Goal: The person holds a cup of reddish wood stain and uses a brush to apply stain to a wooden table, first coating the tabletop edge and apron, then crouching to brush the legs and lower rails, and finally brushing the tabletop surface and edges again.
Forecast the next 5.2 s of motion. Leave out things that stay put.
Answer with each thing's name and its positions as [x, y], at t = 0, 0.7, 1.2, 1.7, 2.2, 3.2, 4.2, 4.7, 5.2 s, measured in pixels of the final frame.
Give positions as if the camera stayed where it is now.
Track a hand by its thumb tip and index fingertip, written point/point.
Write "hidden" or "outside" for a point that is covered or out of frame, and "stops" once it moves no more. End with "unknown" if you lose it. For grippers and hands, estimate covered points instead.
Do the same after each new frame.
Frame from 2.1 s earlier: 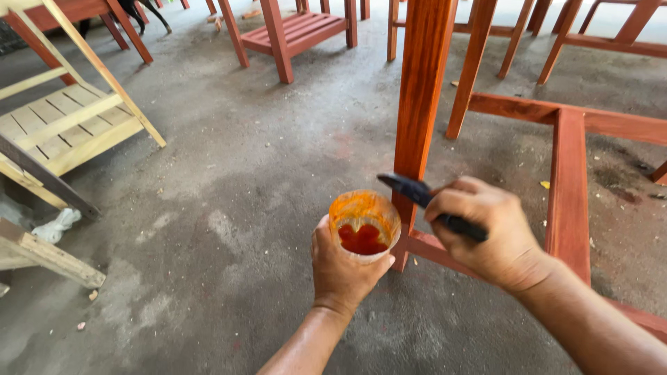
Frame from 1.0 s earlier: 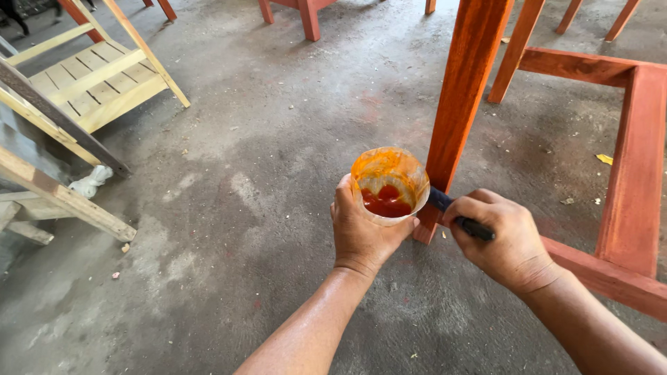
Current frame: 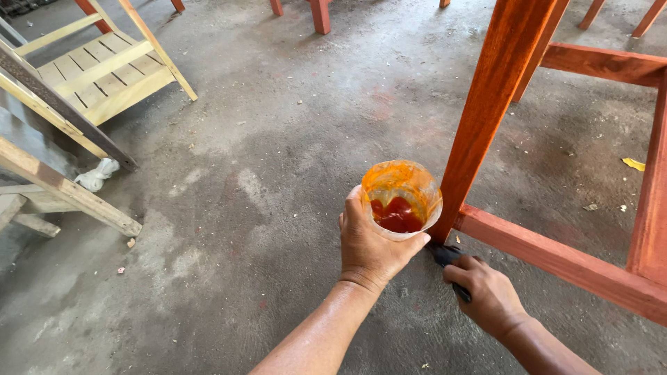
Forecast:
plastic cup of reddish stain: [401, 200] [413, 191] [423, 199] [421, 198] [425, 201] [433, 185] [520, 166] [544, 170] outside
black paintbrush: [451, 267] [489, 267] [483, 266] [499, 262] [487, 262] [533, 239] [602, 274] [584, 281] outside
left hand: [427, 238]/[365, 186] [445, 227]/[377, 174] [450, 236]/[388, 182] [449, 236]/[387, 182] [452, 239]/[390, 185] [463, 224]/[397, 167] [548, 218]/[473, 139] [571, 225]/[495, 142] outside/[612, 149]
right hand: [456, 287]/[445, 276] [492, 262]/[500, 258] [490, 261]/[504, 259] [505, 253]/[514, 250] [503, 259]/[508, 259] [533, 235]/[540, 234] [589, 291]/[586, 273] [578, 324]/[567, 304] outside

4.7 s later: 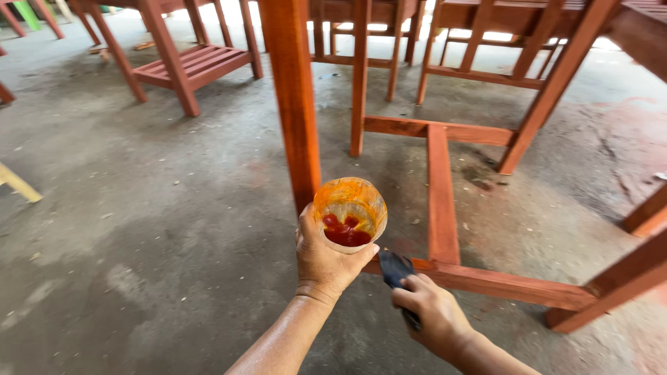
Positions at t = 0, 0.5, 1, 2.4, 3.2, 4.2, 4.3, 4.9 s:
plastic cup of reddish stain: [350, 215] [412, 212] [442, 214] [438, 213] [444, 215] [440, 209] [435, 210] [451, 209]
black paintbrush: [401, 282] [509, 303] [491, 286] [589, 286] [602, 272] [584, 268] [549, 271] [569, 281]
left hand: [375, 246]/[318, 202] [437, 248]/[379, 195] [468, 253]/[406, 194] [460, 253]/[404, 192] [467, 255]/[409, 195] [461, 249]/[402, 188] [458, 249]/[400, 189] [475, 252]/[418, 189]
right hand: [407, 314]/[396, 302] [513, 334]/[503, 322] [497, 316]/[488, 309] [579, 286]/[568, 280] [582, 272]/[575, 271] [570, 271]/[562, 264] [540, 271]/[533, 269] [571, 284]/[567, 286]

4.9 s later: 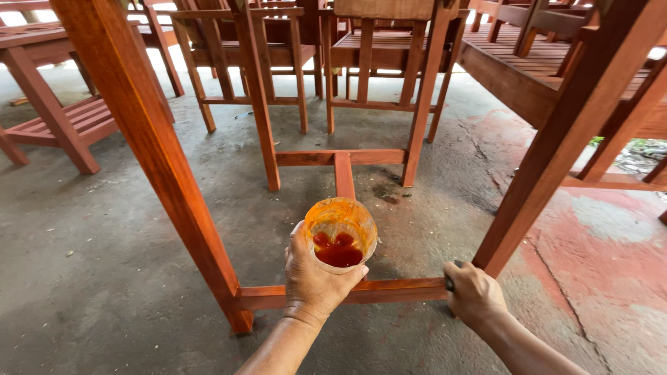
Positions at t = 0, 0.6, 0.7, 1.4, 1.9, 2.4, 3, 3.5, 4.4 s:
plastic cup of reddish stain: [340, 234] [368, 184] [368, 181] [356, 178] [350, 188] [349, 206] [356, 205] [345, 213] [345, 231]
black paintbrush: [453, 276] [506, 158] [514, 130] [571, 18] [518, 179] [489, 226] [495, 183] [468, 246] [459, 280]
left hand: [366, 270]/[309, 222] [402, 224]/[330, 168] [403, 219]/[330, 162] [393, 214]/[320, 157] [383, 224]/[314, 172] [378, 240]/[313, 188] [388, 241]/[323, 187] [373, 247]/[310, 195] [371, 266]/[311, 211]
right hand: [455, 278]/[453, 280] [520, 152]/[511, 154] [530, 124]/[521, 121] [521, 89]/[519, 77] [496, 202]/[501, 195] [481, 225]/[479, 227] [475, 211]/[466, 203] [456, 270]/[450, 263] [449, 301]/[445, 287]

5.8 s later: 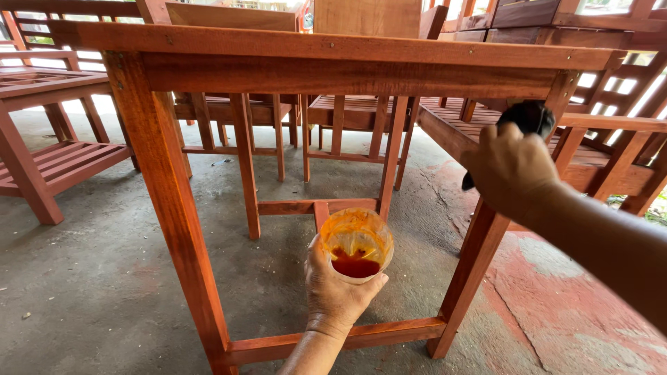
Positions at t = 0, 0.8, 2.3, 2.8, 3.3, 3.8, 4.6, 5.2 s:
plastic cup of reddish stain: [355, 246] [319, 280] [237, 330] [254, 326] [279, 324] [360, 296] [412, 264] [391, 268]
black paintbrush: [511, 130] [441, 319] [292, 318] [297, 273] [283, 313] [387, 274] [535, 230] [514, 288]
left hand: [387, 278]/[325, 231] [346, 308]/[293, 267] [267, 354]/[202, 317] [280, 347]/[227, 307] [302, 349]/[252, 303] [380, 327]/[348, 272] [435, 299]/[398, 245] [411, 305]/[377, 251]
right hand: [480, 176]/[479, 166] [438, 322]/[429, 310] [265, 328]/[267, 323] [302, 284]/[300, 273] [283, 325]/[283, 316] [388, 280]/[389, 272] [566, 240]/[557, 238] [537, 280]/[534, 290]

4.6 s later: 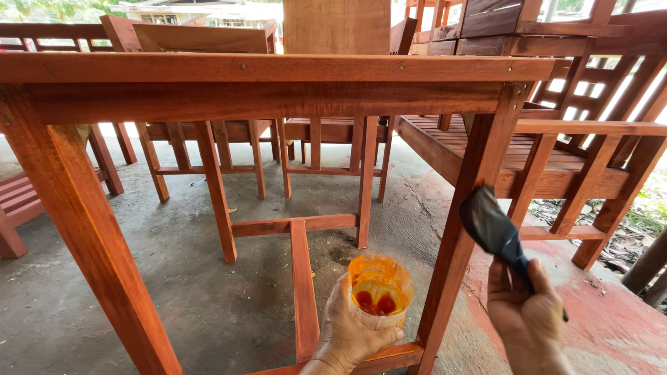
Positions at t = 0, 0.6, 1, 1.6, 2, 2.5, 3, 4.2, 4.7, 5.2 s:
plastic cup of reddish stain: [379, 292] [357, 298] [350, 291] [368, 271] [367, 287] [360, 316] [363, 319] [381, 337] [370, 343] [369, 342]
black paintbrush: [509, 247] [492, 311] [489, 202] [503, 187] [486, 265] [460, 369] [504, 276] [453, 374] outside outside
left hand: [404, 330]/[366, 271] [379, 338]/[343, 278] [375, 333]/[339, 272] [390, 314]/[353, 255] [389, 330]/[353, 269] [384, 361]/[347, 297] [386, 362]/[351, 300] outside/[363, 316] outside/[354, 326] outside/[352, 323]
right hand: [541, 257]/[531, 255] [514, 301]/[512, 312] [469, 235]/[469, 233] [497, 219]/[486, 216] [489, 301]/[479, 293] outside [519, 290]/[514, 285] outside outside outside

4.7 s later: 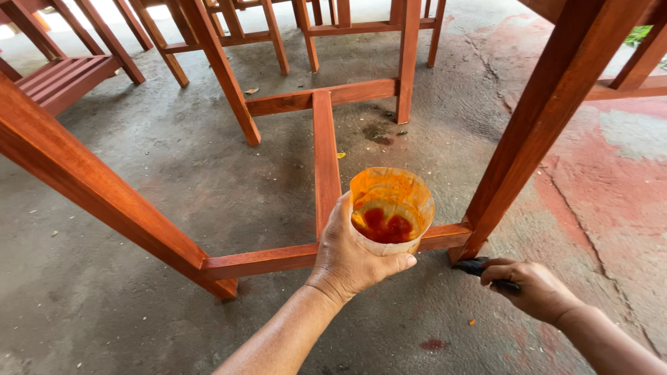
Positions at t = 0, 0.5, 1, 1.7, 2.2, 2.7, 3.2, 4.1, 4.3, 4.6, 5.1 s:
plastic cup of reddish stain: [390, 210] [389, 209] [404, 201] [379, 212] [383, 208] [357, 216] [360, 219] [345, 221] [337, 217] [337, 214] [292, 207]
black paintbrush: [486, 273] [506, 257] [584, 218] [491, 281] [442, 272] [431, 265] [439, 267] [441, 270] [442, 271] [474, 230] [382, 270]
left hand: [417, 260]/[371, 192] [414, 258]/[368, 188] [433, 256]/[381, 179] [405, 263]/[359, 189] [411, 259]/[365, 187] [385, 265]/[338, 193] [387, 269]/[339, 197] [372, 271]/[321, 197] [366, 264]/[314, 192] [370, 261]/[319, 190] [323, 249]/[270, 186]
right hand: [486, 286]/[480, 280] [514, 274]/[505, 267] [589, 249]/[575, 239] [486, 290]/[484, 284] [442, 307]/[436, 304] [424, 288]/[416, 273] [434, 284]/[425, 272] [439, 295]/[428, 280] [440, 275]/[436, 267] [467, 240]/[468, 237] [386, 287]/[383, 279]

